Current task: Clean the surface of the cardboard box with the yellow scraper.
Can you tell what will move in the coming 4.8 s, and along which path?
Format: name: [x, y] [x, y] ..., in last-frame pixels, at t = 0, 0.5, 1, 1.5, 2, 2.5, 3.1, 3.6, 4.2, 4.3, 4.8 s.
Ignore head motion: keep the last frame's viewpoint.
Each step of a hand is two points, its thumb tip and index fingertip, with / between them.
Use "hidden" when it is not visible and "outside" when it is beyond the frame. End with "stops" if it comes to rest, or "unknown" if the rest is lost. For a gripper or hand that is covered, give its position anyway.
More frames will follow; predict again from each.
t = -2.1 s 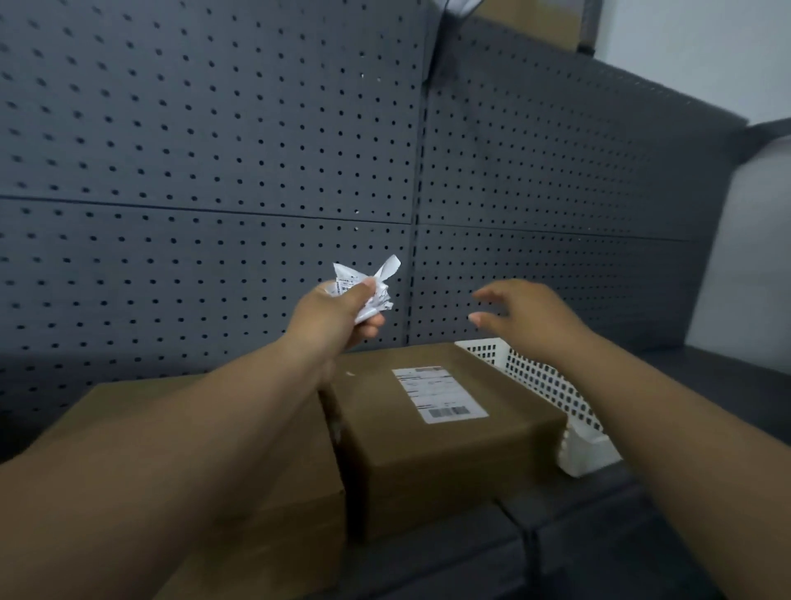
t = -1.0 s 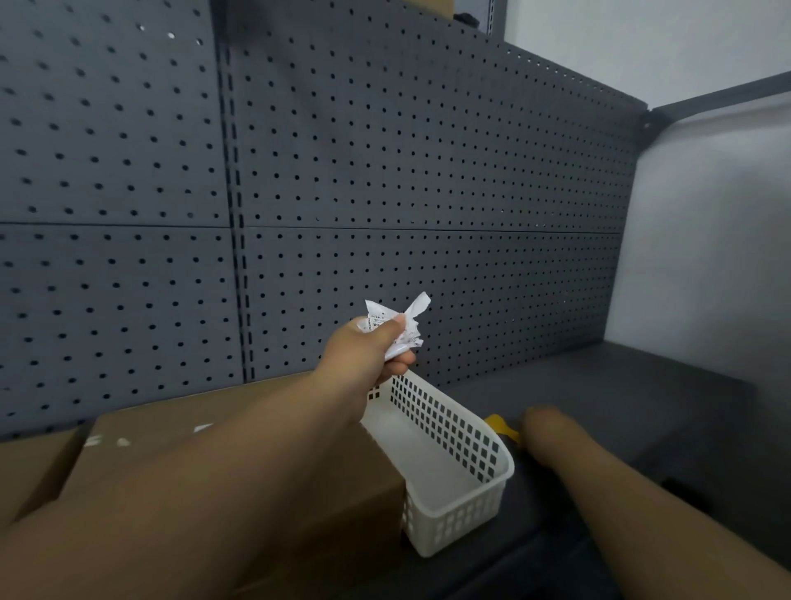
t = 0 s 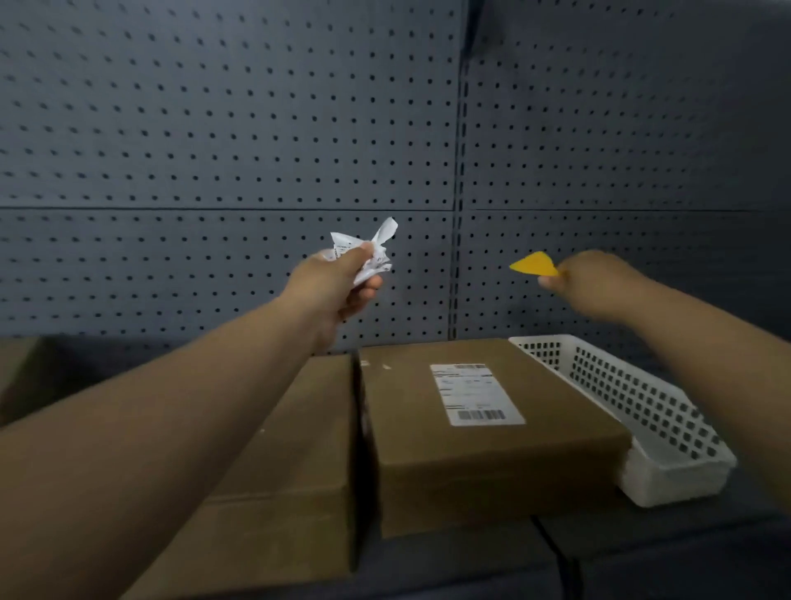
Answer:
crumpled white paper label: [367, 254] [212, 331] [208, 360] stops
yellow plastic scraper: [536, 265] [284, 394] [246, 416] [247, 413] [257, 405] [248, 400] [255, 398] [261, 404] [255, 401] [250, 400] [233, 395]
left hand: [370, 241]/[374, 256] [218, 320]/[224, 335] [211, 347]/[218, 360] [211, 349]/[224, 360] [210, 348]/[219, 359] [214, 349]/[226, 359] [217, 349]/[222, 360] [215, 350]/[223, 364] stops
right hand: [538, 272]/[571, 296] [298, 394]/[294, 378] [274, 395]/[302, 405] [268, 390]/[286, 394] [272, 389]/[295, 392] [271, 382]/[303, 384] [302, 374]/[315, 385] [319, 375]/[319, 395] [315, 376]/[315, 396] [312, 373]/[311, 395] [310, 368]/[300, 392]

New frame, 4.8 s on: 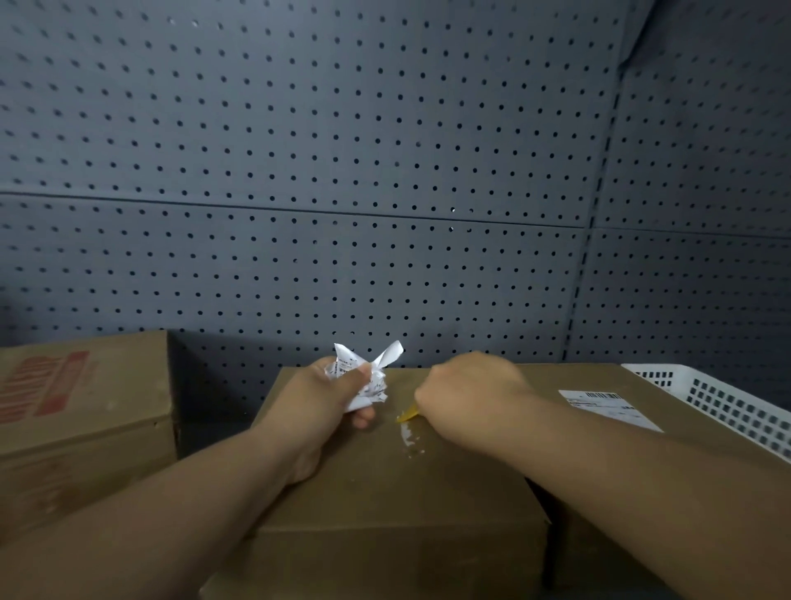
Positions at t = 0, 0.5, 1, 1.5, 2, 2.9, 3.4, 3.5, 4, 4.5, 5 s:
yellow plastic scraper: [408, 414] [438, 413] [419, 416] [425, 414] [416, 406] [419, 411] [418, 394] stops
left hand: [369, 361]/[377, 380] [360, 350]/[373, 363] [367, 357]/[376, 373] [370, 360]/[380, 376] [372, 361]/[382, 376] [373, 360]/[383, 376] [370, 356]/[379, 371] stops
right hand: [469, 389]/[465, 414] [453, 396]/[470, 403] [470, 398]/[464, 419] [474, 395]/[470, 413] [473, 382]/[469, 402] [450, 398]/[446, 405] [420, 386]/[413, 376] [419, 383]/[407, 361] [421, 390]/[410, 352] [418, 391]/[407, 358] [420, 391]/[406, 357]

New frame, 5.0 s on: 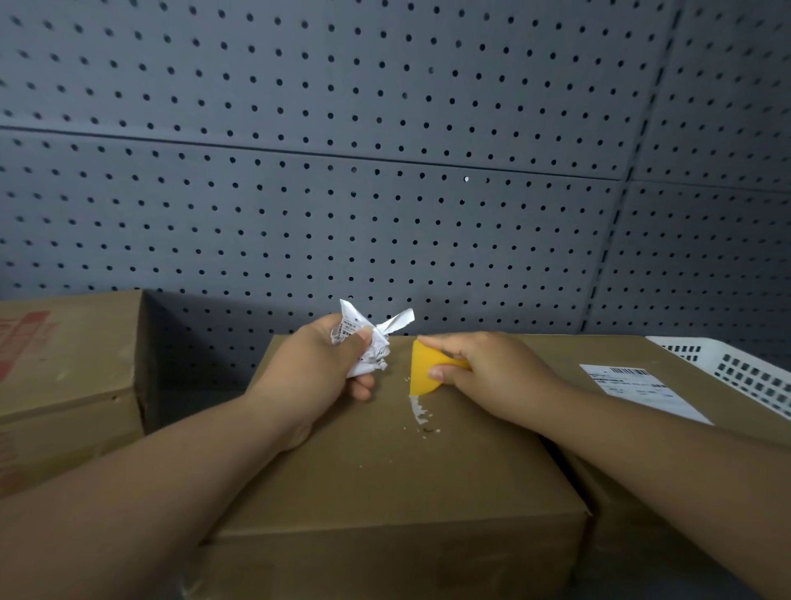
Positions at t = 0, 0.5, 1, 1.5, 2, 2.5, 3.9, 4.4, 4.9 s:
yellow plastic scraper: [429, 367] [433, 373] [451, 385] [452, 402] [440, 404] [427, 401] [434, 408] [427, 408] [419, 389]
right hand: [426, 364]/[411, 325] [430, 362]/[418, 326] [440, 380]/[439, 366] [456, 396]/[463, 381] [450, 396]/[471, 408] [457, 379]/[467, 398] [461, 373]/[481, 397] [469, 369]/[476, 398] [445, 357]/[460, 374]

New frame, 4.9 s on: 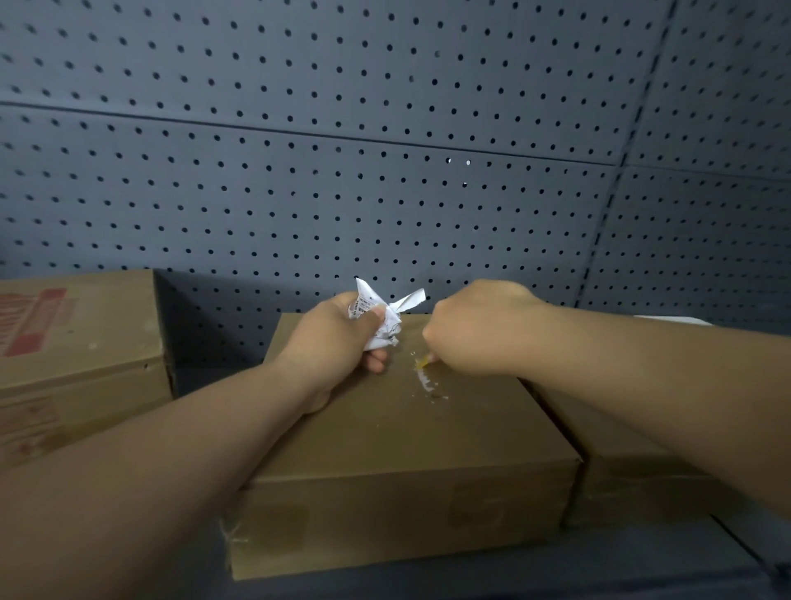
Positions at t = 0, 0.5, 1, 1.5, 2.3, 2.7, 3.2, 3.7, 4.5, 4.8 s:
yellow plastic scraper: [425, 361] [431, 360] [420, 353] [417, 349] [425, 358] [427, 363] [430, 379] [429, 373] [425, 369] [423, 369]
right hand: [449, 332]/[464, 347] [437, 345]/[455, 352] [418, 347]/[424, 341] [412, 344]/[424, 339] [419, 351]/[442, 343] [428, 358]/[447, 349] [428, 375]/[416, 360] [426, 365]/[406, 352] [421, 366]/[409, 356] [420, 367]/[408, 360]

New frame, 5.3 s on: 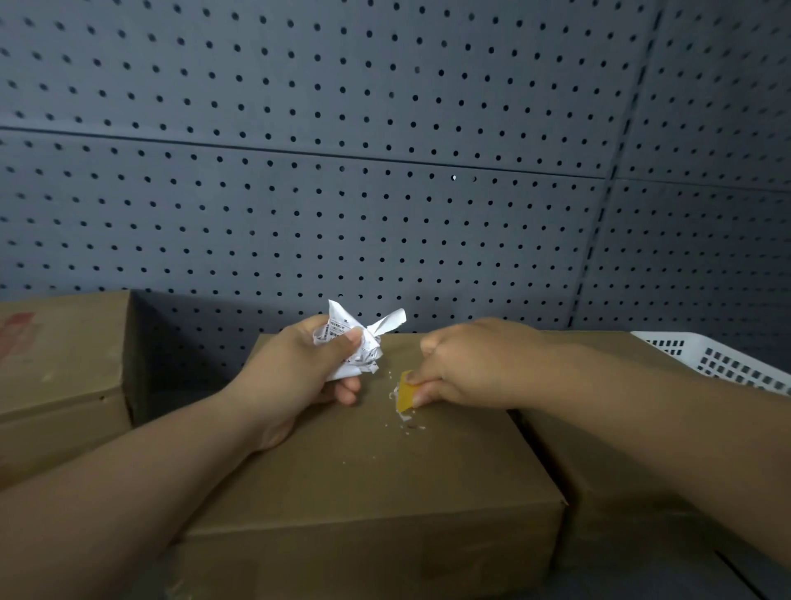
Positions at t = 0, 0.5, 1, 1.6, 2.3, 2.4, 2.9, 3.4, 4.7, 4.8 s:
yellow plastic scraper: [405, 393] [413, 404] [424, 415] [423, 413] [403, 409] [414, 414] [398, 400] [401, 400] [418, 364] [418, 364]
right hand: [402, 394]/[398, 385] [436, 382]/[462, 395] [444, 400]/[462, 424] [443, 403]/[465, 424] [446, 397]/[446, 420] [443, 393]/[456, 409] [429, 383]/[444, 398] [439, 373]/[447, 393] [408, 372]/[406, 320] [407, 373]/[402, 319]

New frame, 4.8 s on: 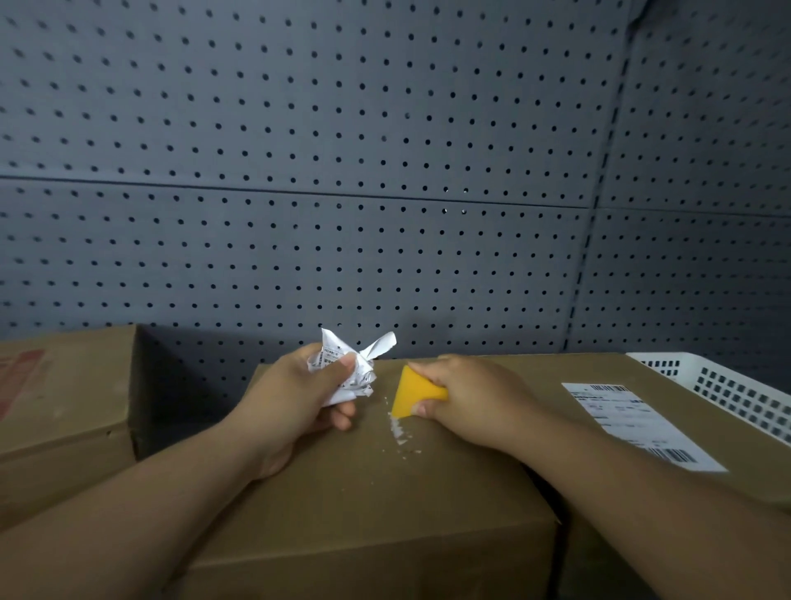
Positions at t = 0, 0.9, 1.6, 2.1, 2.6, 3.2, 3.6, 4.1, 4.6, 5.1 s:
yellow plastic scraper: [415, 391] [406, 388] [417, 402] [414, 397] [415, 397] [415, 400] [417, 398] [414, 404] [417, 402] [409, 414]
right hand: [405, 400]/[399, 347] [399, 391]/[391, 345] [410, 408]/[398, 354] [408, 403]/[399, 353] [407, 399]/[399, 354] [406, 404]/[401, 356] [409, 404]/[407, 363] [408, 403]/[396, 347] [409, 407]/[405, 358] [425, 403]/[447, 412]

